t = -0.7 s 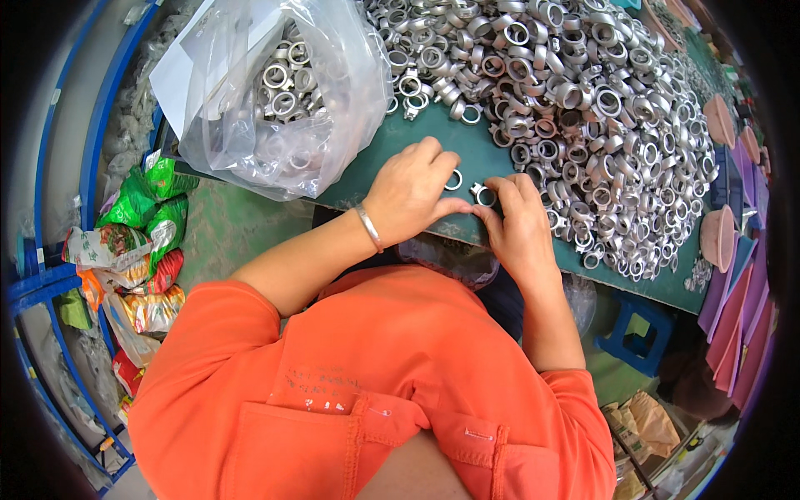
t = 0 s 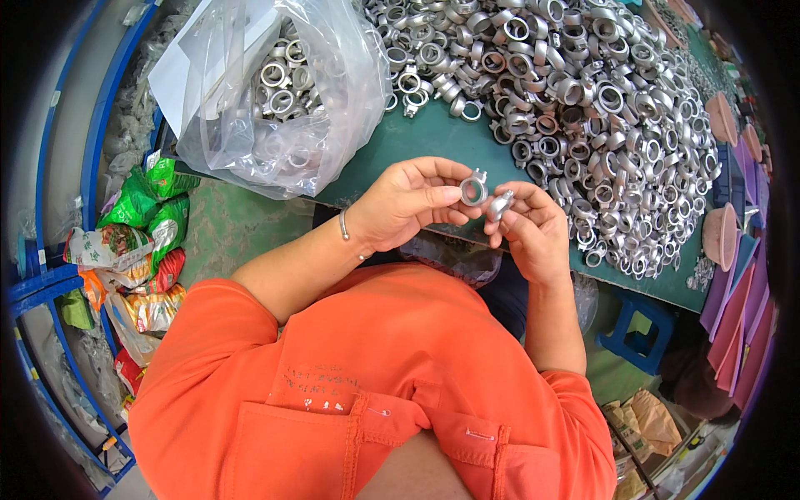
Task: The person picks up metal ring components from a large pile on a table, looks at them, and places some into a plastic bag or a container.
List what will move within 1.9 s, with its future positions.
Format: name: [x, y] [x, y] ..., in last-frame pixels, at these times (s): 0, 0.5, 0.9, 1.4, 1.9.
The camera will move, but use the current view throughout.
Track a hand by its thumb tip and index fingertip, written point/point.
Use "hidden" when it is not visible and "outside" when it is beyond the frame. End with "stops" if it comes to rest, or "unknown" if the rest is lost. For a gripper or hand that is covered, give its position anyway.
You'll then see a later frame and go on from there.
silver metal ring clamp: [474, 190] [460, 204] [439, 250] hidden hidden
silver metal ring clamp: [500, 206] [495, 225] [468, 264] hidden hidden
bunch of silver metal rings: hidden hidden hidden [516, 8] [505, 90]
left hand: [452, 190]/[469, 175] [453, 196]/[473, 185] [431, 246]/[455, 240] [501, 23]/outside [469, 138]/[492, 85]
right hand: [504, 211]/[494, 189] [495, 221]/[487, 210] [480, 267]/[475, 251] [524, 40]/outside [477, 154]/[473, 126]

